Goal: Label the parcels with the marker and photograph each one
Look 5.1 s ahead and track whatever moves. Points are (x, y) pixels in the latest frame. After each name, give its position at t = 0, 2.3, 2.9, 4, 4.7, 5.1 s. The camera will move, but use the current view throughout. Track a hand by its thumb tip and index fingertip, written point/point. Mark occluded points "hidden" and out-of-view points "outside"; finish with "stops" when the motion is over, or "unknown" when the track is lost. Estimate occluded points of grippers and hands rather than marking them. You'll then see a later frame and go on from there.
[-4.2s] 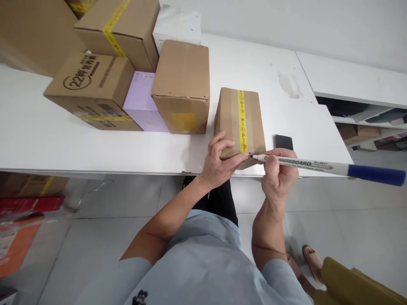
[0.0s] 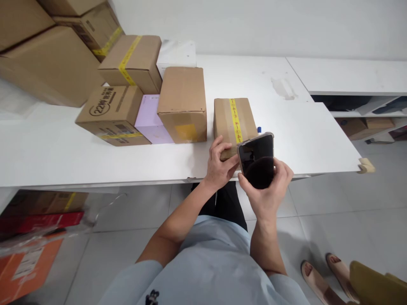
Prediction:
black smartphone: (257, 161) (285, 152) stops
cardboard box printed with '22' and Chinese text: (114, 114) (114, 114) (111, 112) (175, 177) (218, 139) (227, 141)
long cardboard box with wide amber tape: (183, 103) (183, 103) (185, 105) (158, 103) stops
right hand: (241, 172)/(269, 156) (212, 89)/(222, 76) (202, 131)/(209, 120) unknown

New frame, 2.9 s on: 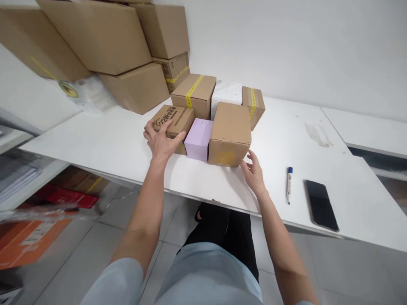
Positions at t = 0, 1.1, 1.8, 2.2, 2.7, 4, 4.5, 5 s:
cardboard box printed with '22' and Chinese text: (172, 127) (220, 201) (253, 171) (265, 176) (265, 173) (260, 173) (249, 191) (263, 184)
long cardboard box with wide amber tape: (230, 134) (207, 127) stops
left hand: (183, 134)/(171, 123) (199, 230)/(202, 195) (230, 205)/(222, 171) (239, 191)/(235, 170) (245, 187)/(239, 161) (243, 188)/(247, 167) (253, 180)/(252, 156) (254, 169)/(252, 158)

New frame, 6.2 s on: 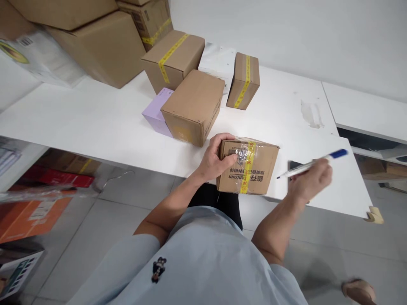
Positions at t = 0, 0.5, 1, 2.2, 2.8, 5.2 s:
whiteboard marker with blue cap: (313, 164) (280, 164) (278, 175) (331, 198) (274, 156) hidden
black smartphone: (295, 171) (295, 171) (295, 171) (295, 171) (295, 171) (242, 161)
cardboard box printed with '22' and Chinese text: (248, 166) (241, 166) (241, 166) (247, 164) (254, 164) (248, 175)
right hand: (313, 155)/(304, 162) (273, 167)/(278, 157) (258, 162)/(264, 155) (328, 180)/(324, 170) (275, 164)/(276, 153) (227, 169)/(262, 145)

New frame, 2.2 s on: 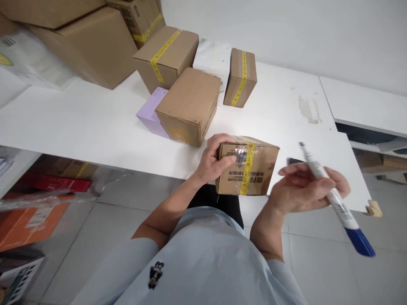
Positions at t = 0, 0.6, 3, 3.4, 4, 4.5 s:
whiteboard marker with blue cap: (335, 198) (274, 154) hidden hidden (270, 162) (270, 162)
black smartphone: (295, 164) (295, 164) (241, 159) (313, 165) (298, 179) (301, 183)
cardboard box printed with '22' and Chinese text: (247, 166) (254, 165) (248, 177) (248, 172) (246, 177) (246, 157)
left hand: (236, 157)/(234, 144) (235, 156)/(234, 142) (238, 153)/(231, 145) (233, 156)/(233, 142) (232, 173)/(233, 157) (228, 172)/(237, 158)
right hand: (332, 180)/(327, 170) (276, 162)/(276, 150) (226, 171)/(262, 145) (291, 166)/(323, 162) (287, 173)/(303, 180) (262, 171)/(258, 157)

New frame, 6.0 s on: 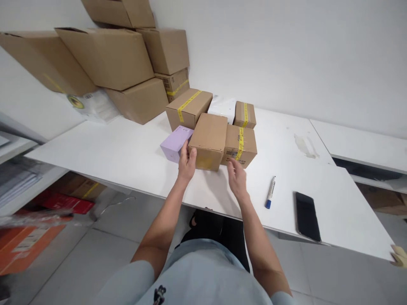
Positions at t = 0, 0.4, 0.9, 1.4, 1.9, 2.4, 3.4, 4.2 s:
cardboard box printed with '22' and Chinese text: (240, 146) (240, 146) (240, 146) (240, 142) (275, 143) (267, 131) (270, 133) (270, 133)
long cardboard box with wide amber tape: (208, 141) (196, 168) (205, 182) (202, 180) (217, 172) (230, 167) (230, 170) (224, 167)
left hand: (195, 149)/(190, 141) (163, 172)/(162, 170) (171, 162)/(176, 159) (165, 167)/(171, 163) (182, 157)/(187, 156) (196, 151)/(203, 151) (193, 169)/(192, 164) (194, 183)/(188, 177)
right hand: (231, 162)/(229, 160) (200, 210)/(197, 201) (264, 187)/(258, 196) (229, 156)/(244, 142) (263, 148)/(281, 140) (274, 135)/(280, 132) (258, 180)/(257, 174) (244, 197)/(248, 189)

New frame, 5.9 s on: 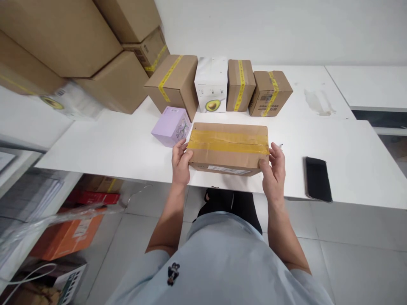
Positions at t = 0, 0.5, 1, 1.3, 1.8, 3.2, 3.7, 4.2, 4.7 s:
whiteboard marker with blue cap: (280, 147) (280, 147) (280, 147) (280, 147) (280, 147) (308, 162) (278, 147) (271, 147) (271, 147)
long cardboard box with wide amber tape: (228, 148) (227, 148) (228, 146) (217, 146) (231, 138) (240, 135) (238, 133) stops
left hand: (191, 150)/(185, 141) (196, 147)/(185, 136) (217, 156)/(215, 146) (250, 177)/(246, 161) (239, 170)/(241, 165) (227, 162)/(229, 161) stops
right hand: (262, 160)/(270, 144) (260, 160)/(273, 143) (258, 162)/(270, 144) (252, 171)/(254, 151) (242, 178)/(247, 155) (297, 150)/(284, 147) (250, 151)/(247, 152) (244, 152)/(243, 154) (243, 151)/(243, 154)

